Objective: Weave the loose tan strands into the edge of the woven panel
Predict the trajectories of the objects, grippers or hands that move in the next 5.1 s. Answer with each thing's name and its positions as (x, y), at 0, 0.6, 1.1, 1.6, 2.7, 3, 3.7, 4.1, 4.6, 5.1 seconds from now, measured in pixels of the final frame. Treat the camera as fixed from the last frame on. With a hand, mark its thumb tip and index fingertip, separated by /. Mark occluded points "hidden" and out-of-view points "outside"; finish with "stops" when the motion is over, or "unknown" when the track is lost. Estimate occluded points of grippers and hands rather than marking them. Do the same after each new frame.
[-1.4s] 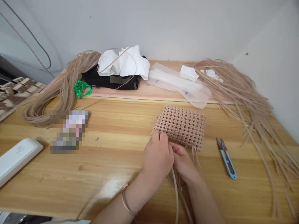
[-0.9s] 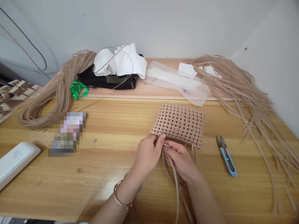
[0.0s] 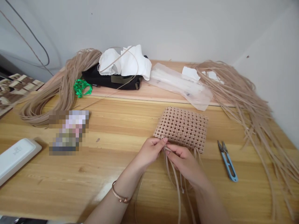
few loose tan weaving strands: (176, 175) (176, 175) (178, 172) (176, 172) (172, 173) (172, 174) (172, 174) (172, 174) (166, 170) (174, 162)
left hand: (170, 137)/(165, 150) (169, 137)/(164, 150) (169, 141)/(165, 150) (169, 143)/(166, 152) (170, 144)/(171, 146) (171, 144)/(172, 147) (171, 145)/(172, 147) stops
right hand: (164, 149)/(158, 152) (163, 151)/(163, 159) (167, 149)/(164, 146) (167, 149)/(167, 150) (172, 148)/(170, 151) (173, 149)/(171, 154) (175, 150)/(173, 154) (174, 152)/(171, 155) (172, 160)/(164, 157) (164, 169)/(156, 160)

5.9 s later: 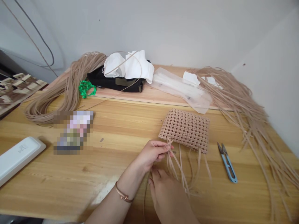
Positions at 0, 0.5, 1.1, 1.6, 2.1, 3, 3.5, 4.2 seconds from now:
few loose tan weaving strands: (177, 170) (172, 175) (171, 175) (172, 175) (172, 175) (172, 174) (172, 175) (170, 175)
right hand: (157, 180)/(151, 177) (176, 149)/(174, 149) (165, 153)/(170, 145) (168, 154)/(168, 150) (175, 151)/(171, 151) (166, 158)/(168, 147) (163, 157)/(165, 150) unknown

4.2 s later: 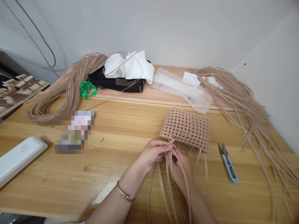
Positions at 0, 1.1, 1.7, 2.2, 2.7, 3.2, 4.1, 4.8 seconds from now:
few loose tan weaving strands: (170, 175) (170, 174) (173, 174) (176, 175) (176, 176) (175, 178) (183, 174) (177, 177)

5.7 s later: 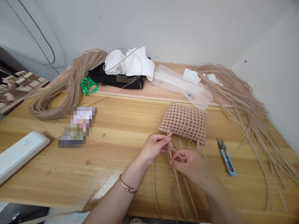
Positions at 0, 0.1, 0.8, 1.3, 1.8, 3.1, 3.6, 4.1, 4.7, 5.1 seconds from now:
few loose tan weaving strands: (177, 172) (178, 173) (181, 171) (178, 168) (179, 165) (183, 163) (180, 164) (177, 166) stops
right hand: (171, 162)/(173, 165) (173, 161)/(174, 166) (173, 150)/(179, 161) (174, 148)/(172, 153) (174, 147)/(172, 151) (177, 147)/(174, 148) (181, 148)/(173, 150) (176, 145)/(173, 141) (176, 143)/(173, 145) (175, 143)/(174, 145)

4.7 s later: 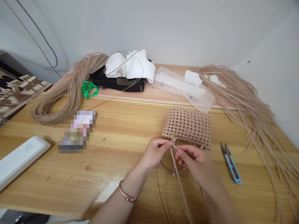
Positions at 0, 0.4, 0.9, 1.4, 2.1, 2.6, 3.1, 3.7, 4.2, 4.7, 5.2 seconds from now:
left hand: (175, 142)/(176, 147) (176, 142)/(175, 148) (176, 143)/(175, 150) (178, 146)/(177, 153) (177, 143)/(174, 151) (175, 142)/(175, 149) (173, 145)/(173, 153) (174, 145)/(168, 153) (179, 145)/(170, 152) (177, 144)/(167, 154) (181, 148)/(170, 154)
right hand: (177, 149)/(174, 150) (177, 148)/(175, 150) (172, 148)/(173, 150) (170, 148)/(173, 152) (175, 152)/(174, 146) (170, 149)/(169, 146) (171, 149)/(170, 152) (174, 148)/(174, 151) stops

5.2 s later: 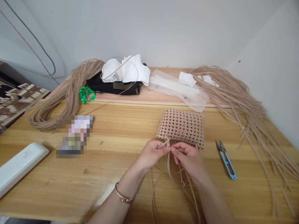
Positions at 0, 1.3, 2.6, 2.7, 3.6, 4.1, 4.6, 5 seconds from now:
left hand: (175, 147)/(165, 153) (166, 148)/(165, 145) (168, 149)/(165, 151) (168, 149)/(165, 152) (171, 147)/(169, 152) (170, 149)/(170, 153) (171, 149)/(167, 154) (174, 147)/(167, 155)

